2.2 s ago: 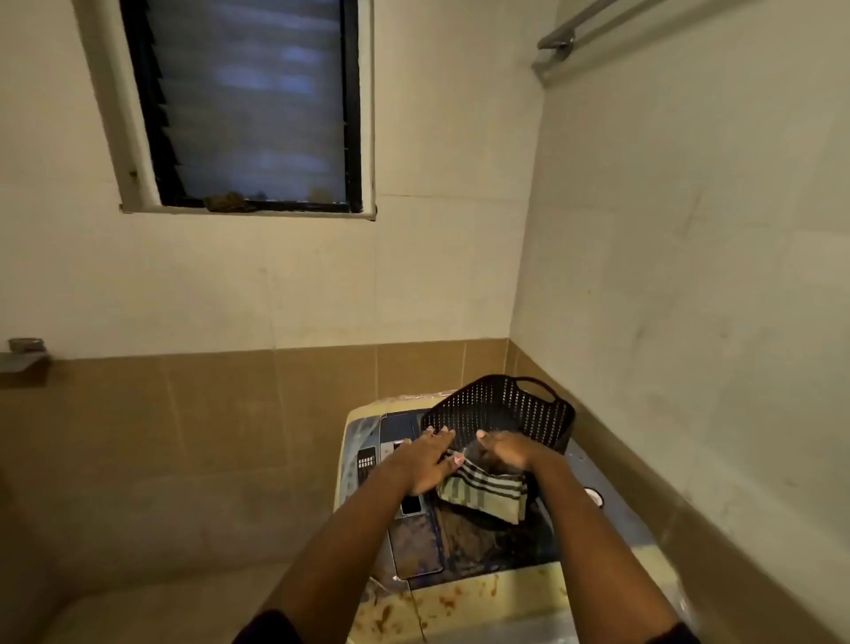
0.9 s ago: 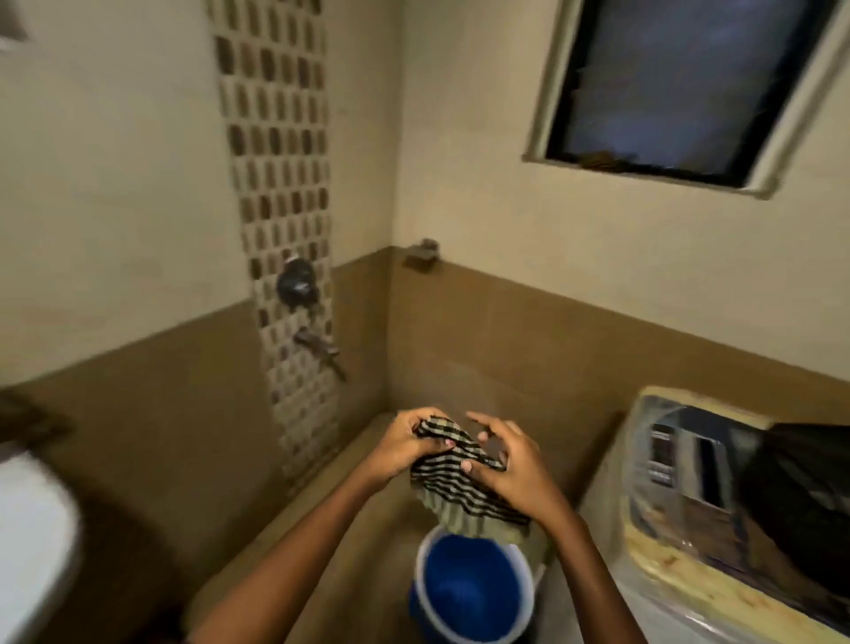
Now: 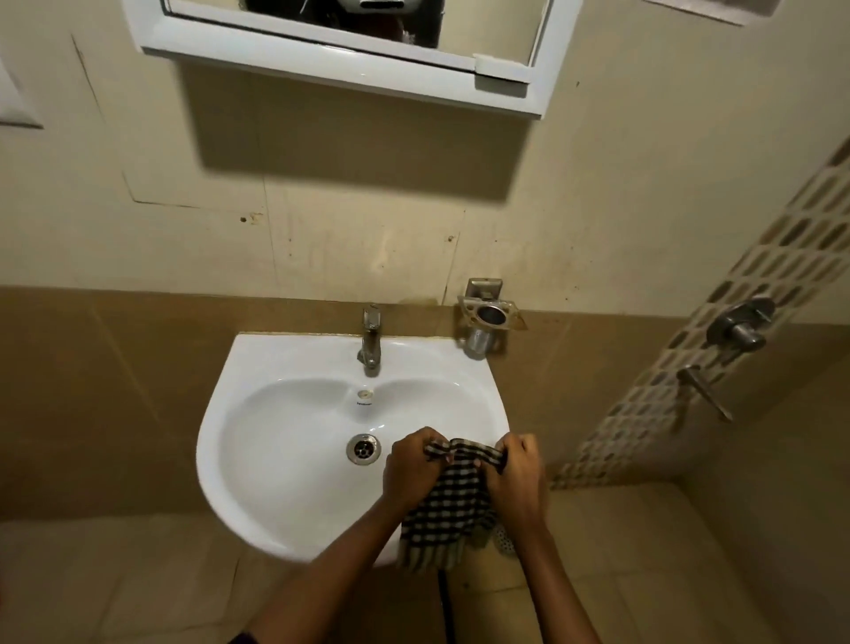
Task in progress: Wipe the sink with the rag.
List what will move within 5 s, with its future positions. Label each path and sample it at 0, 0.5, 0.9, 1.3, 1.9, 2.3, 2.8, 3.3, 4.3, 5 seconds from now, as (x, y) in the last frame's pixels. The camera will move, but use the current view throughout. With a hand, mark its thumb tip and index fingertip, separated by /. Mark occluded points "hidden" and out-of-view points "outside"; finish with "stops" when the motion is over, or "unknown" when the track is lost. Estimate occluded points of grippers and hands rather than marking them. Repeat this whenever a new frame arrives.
black and cream checkered rag: (449, 505) (469, 447) (455, 374) (410, 366) (322, 371) (264, 374) (266, 510) (296, 528) (393, 483) (392, 401)
left hand: (452, 455)/(449, 448) (454, 408)/(451, 390) (400, 392)/(403, 370) (334, 388)/(332, 370) (249, 387)/(228, 376) (187, 377)/(208, 374) (248, 410)/(218, 391) (263, 425)/(239, 395) (263, 414)/(242, 391) (266, 410)/(242, 391)
right hand: (486, 461)/(499, 462) (464, 441)/(483, 426) (455, 361)/(471, 374) (378, 374)/(385, 358) (309, 358)/(315, 342) (235, 372)/(247, 350) (232, 533)/(236, 485) (264, 547)/(270, 504) (371, 495)/(366, 492) (394, 440)/(393, 430)

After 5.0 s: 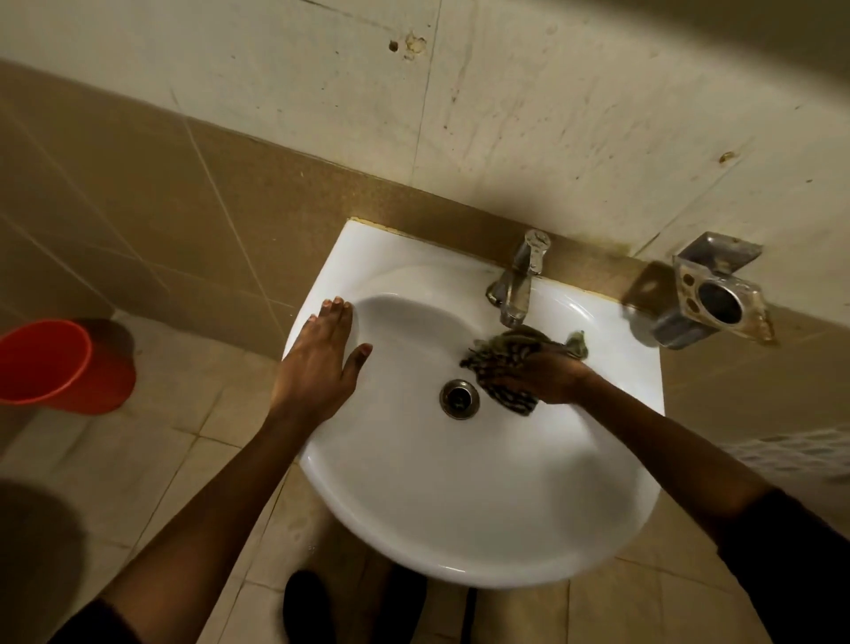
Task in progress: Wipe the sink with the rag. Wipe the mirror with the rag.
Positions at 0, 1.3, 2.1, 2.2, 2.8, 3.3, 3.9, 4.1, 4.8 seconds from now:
black and cream checkered rag: (515, 365) (418, 361) (362, 438) (375, 469) (429, 520) (616, 526) (571, 296) (632, 228) hidden
left hand: (366, 343)/(343, 303) (350, 333)/(345, 295) (355, 338)/(345, 300) (355, 338)/(345, 301) (360, 341)/(345, 304) (427, 375)/(428, 383) (619, 259)/(652, 257) (751, 95)/(817, 83) unknown
right hand: (504, 416)/(505, 400) (399, 345)/(427, 312) (332, 434)/(328, 409) (348, 474)/(335, 438) (376, 521)/(359, 489) (626, 549)/(589, 547) (624, 298)/(647, 240) (716, 140)/(770, 111) unknown

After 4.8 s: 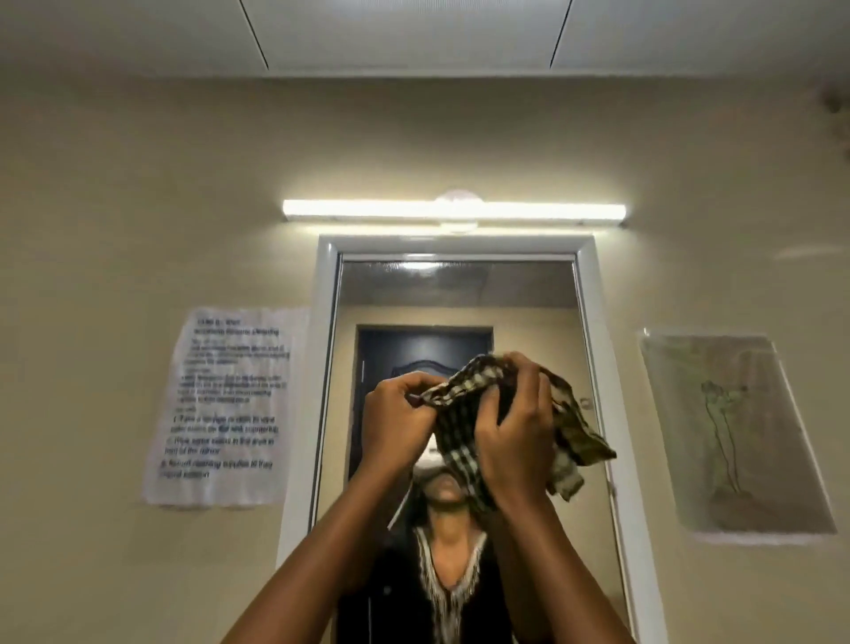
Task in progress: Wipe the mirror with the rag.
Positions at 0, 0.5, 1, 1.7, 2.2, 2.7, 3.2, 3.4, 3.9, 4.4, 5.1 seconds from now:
black and cream checkered rag: (505, 425) (459, 262) (356, 249) (579, 287) (598, 360) (396, 261) (357, 397) (380, 445) (406, 332) (383, 301) (381, 479)
left hand: (443, 398)/(456, 385) (337, 262)/(321, 257) (325, 267)/(298, 248) (326, 267)/(308, 254) (325, 269)/(314, 261) (316, 287)/(308, 260) (340, 303)/(334, 271) (359, 328)/(344, 295) (333, 336)/(306, 303) (343, 356)/(319, 312) (312, 343)/(308, 314)
right hand: (493, 388)/(505, 355) (419, 251)/(428, 218) (305, 272)/(307, 252) (560, 269)/(580, 250) (567, 356)/(600, 340) (359, 258)/(358, 231) (297, 439)/(291, 422) (343, 476)/(332, 456) (363, 363)/(348, 334) (340, 324)/(331, 289) (343, 522)/(334, 480)

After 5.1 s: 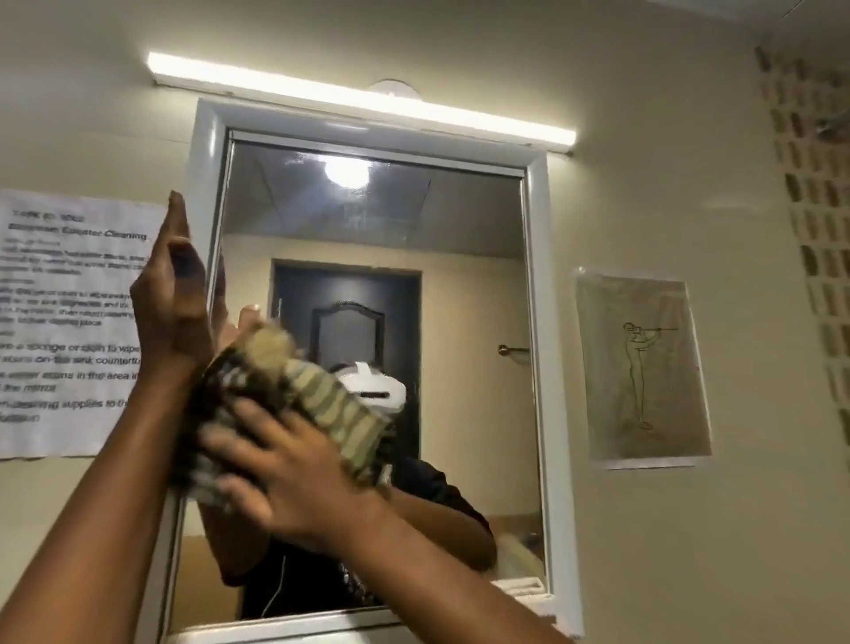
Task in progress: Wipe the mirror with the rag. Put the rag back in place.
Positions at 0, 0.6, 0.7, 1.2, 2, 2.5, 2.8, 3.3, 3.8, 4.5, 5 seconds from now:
black and cream checkered rag: (282, 414) (497, 291) (500, 386) (441, 382) (511, 519) (210, 629) (348, 619) (583, 603) (553, 407) outside outside
left hand: (174, 229)/(174, 194) (215, 247)/(191, 198) (219, 242)/(191, 198) (214, 246)/(188, 203) (225, 249)/(199, 207) (257, 272)/(221, 227) (245, 262)/(210, 215) (416, 511)/(391, 435) (429, 545)/(404, 479) (437, 556)/(415, 484) outside
right hand: (227, 467)/(217, 416) (452, 288)/(463, 239) (454, 388)/(467, 332) (373, 370)/(397, 317) (432, 469)/(477, 442) outside unknown

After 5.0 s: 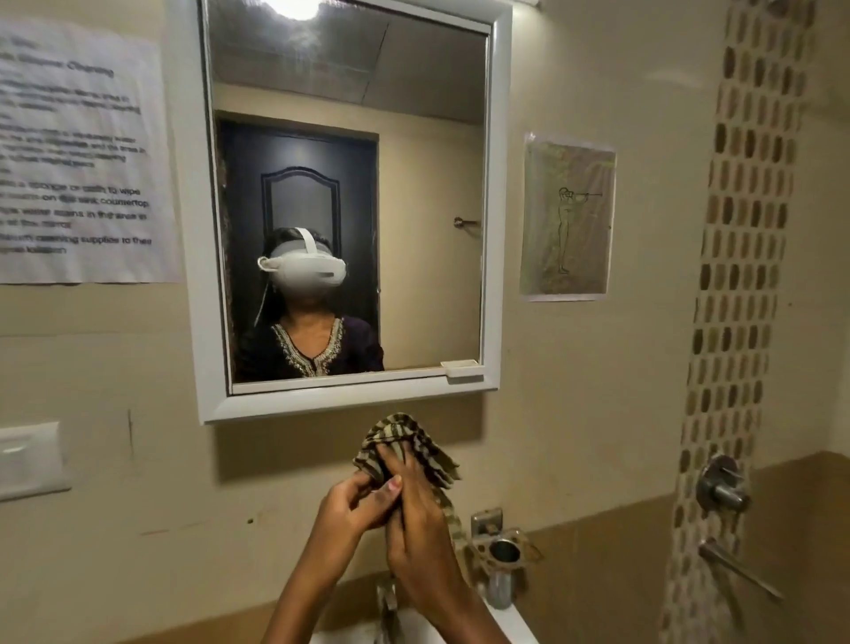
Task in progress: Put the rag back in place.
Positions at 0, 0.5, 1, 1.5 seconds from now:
black and cream checkered rag: (406, 462) (485, 625) outside hidden
left hand: (407, 488)/(407, 475) (482, 525)/(492, 524) (713, 600)/(741, 618) outside
right hand: (389, 491)/(382, 436) (504, 599)/(526, 518) outside unknown

